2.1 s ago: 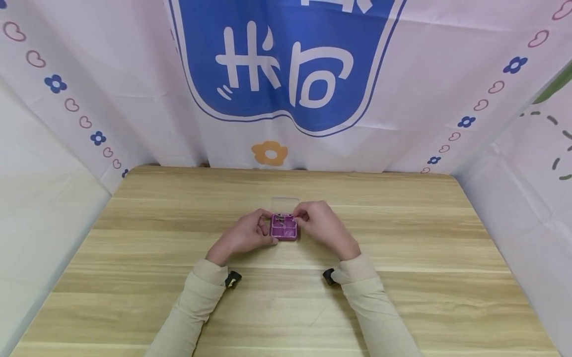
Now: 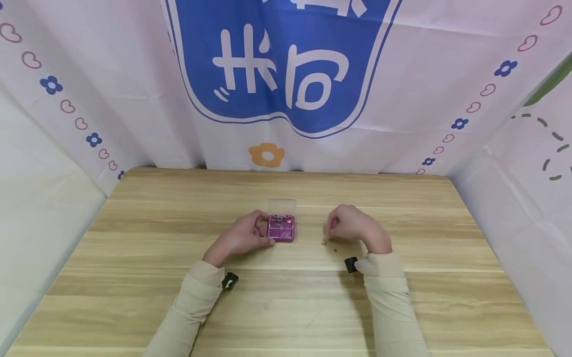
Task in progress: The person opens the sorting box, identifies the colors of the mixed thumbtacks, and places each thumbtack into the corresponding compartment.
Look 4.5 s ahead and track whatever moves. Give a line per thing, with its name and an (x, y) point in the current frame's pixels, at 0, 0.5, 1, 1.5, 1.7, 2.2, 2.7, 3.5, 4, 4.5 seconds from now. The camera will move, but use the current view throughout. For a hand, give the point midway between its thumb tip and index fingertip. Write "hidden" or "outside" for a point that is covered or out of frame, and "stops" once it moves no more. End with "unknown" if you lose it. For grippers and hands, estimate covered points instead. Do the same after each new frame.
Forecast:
rose-gold thumbtack: hidden hidden (329, 233) (314, 212) (305, 213) (290, 215) (285, 219) (287, 220) (287, 222) (287, 226)
right hand: (320, 234) (323, 239) (323, 230) (307, 212) (299, 213) (285, 215) (281, 220) stops

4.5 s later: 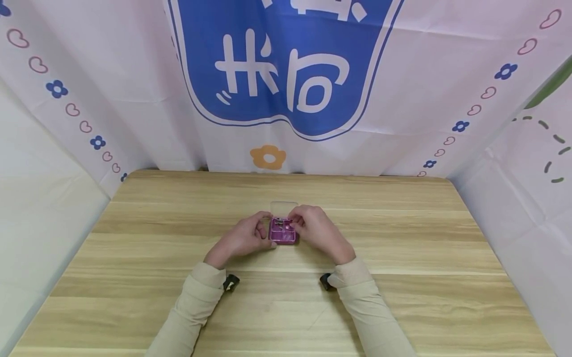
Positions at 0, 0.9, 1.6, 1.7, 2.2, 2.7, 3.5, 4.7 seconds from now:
gold thumbtack: hidden (333, 234) (333, 234) (333, 233) (332, 231) (332, 225) (312, 221) (279, 231)
right hand: (284, 222) (328, 224) (326, 232) (326, 232) (328, 229) (329, 223) (306, 221) (275, 233)

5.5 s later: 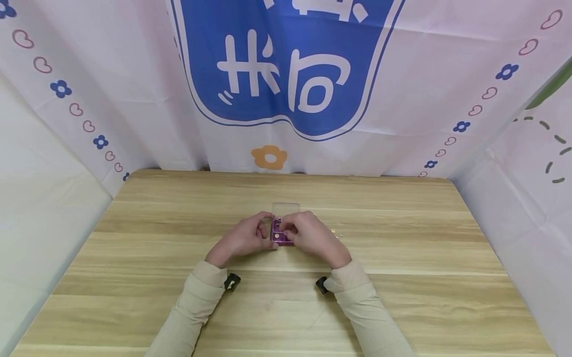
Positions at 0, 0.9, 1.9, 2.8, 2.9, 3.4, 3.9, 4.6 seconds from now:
gold thumbtack: (333, 231) (333, 231) (334, 231) (325, 207) (322, 208) (305, 218) (282, 232) (281, 234)

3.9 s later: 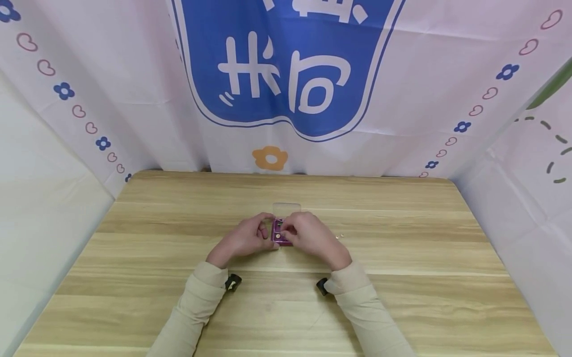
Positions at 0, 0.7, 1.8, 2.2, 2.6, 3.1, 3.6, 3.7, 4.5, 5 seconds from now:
silver thumbtack: (343, 235) (343, 235) (343, 235) (343, 235) (343, 235) (343, 235) (340, 223) (339, 220) (328, 216) (315, 221)
right hand: (275, 233) (274, 233) (311, 214) (333, 221) (333, 234) (335, 233) (334, 223) (333, 221) (321, 217) (307, 222)

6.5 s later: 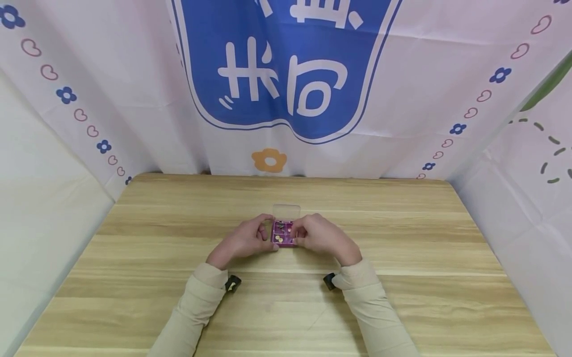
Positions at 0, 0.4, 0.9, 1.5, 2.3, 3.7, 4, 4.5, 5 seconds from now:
silver thumbtack: hidden hidden hidden hidden (336, 239) (332, 221) (330, 220) (318, 222) (302, 228)
right hand: (286, 240) (287, 239) (289, 237) (317, 226) (329, 238) (326, 222) (324, 221) (312, 223) (296, 230)

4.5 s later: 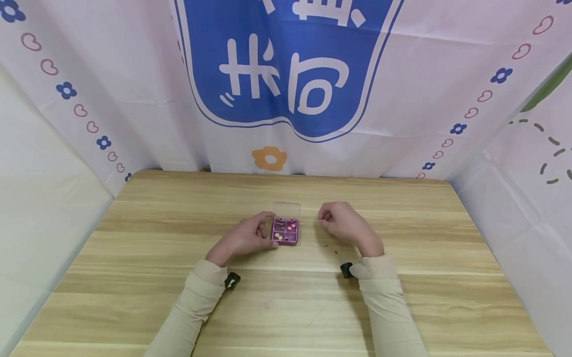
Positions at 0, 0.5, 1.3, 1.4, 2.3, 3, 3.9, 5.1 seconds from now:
silver thumbtack: (318, 220) (301, 227) (290, 233) (290, 233) (291, 237) stops
right hand: (312, 222) (296, 228) (284, 236) (284, 235) (284, 235) (292, 231) (316, 245) (310, 235)

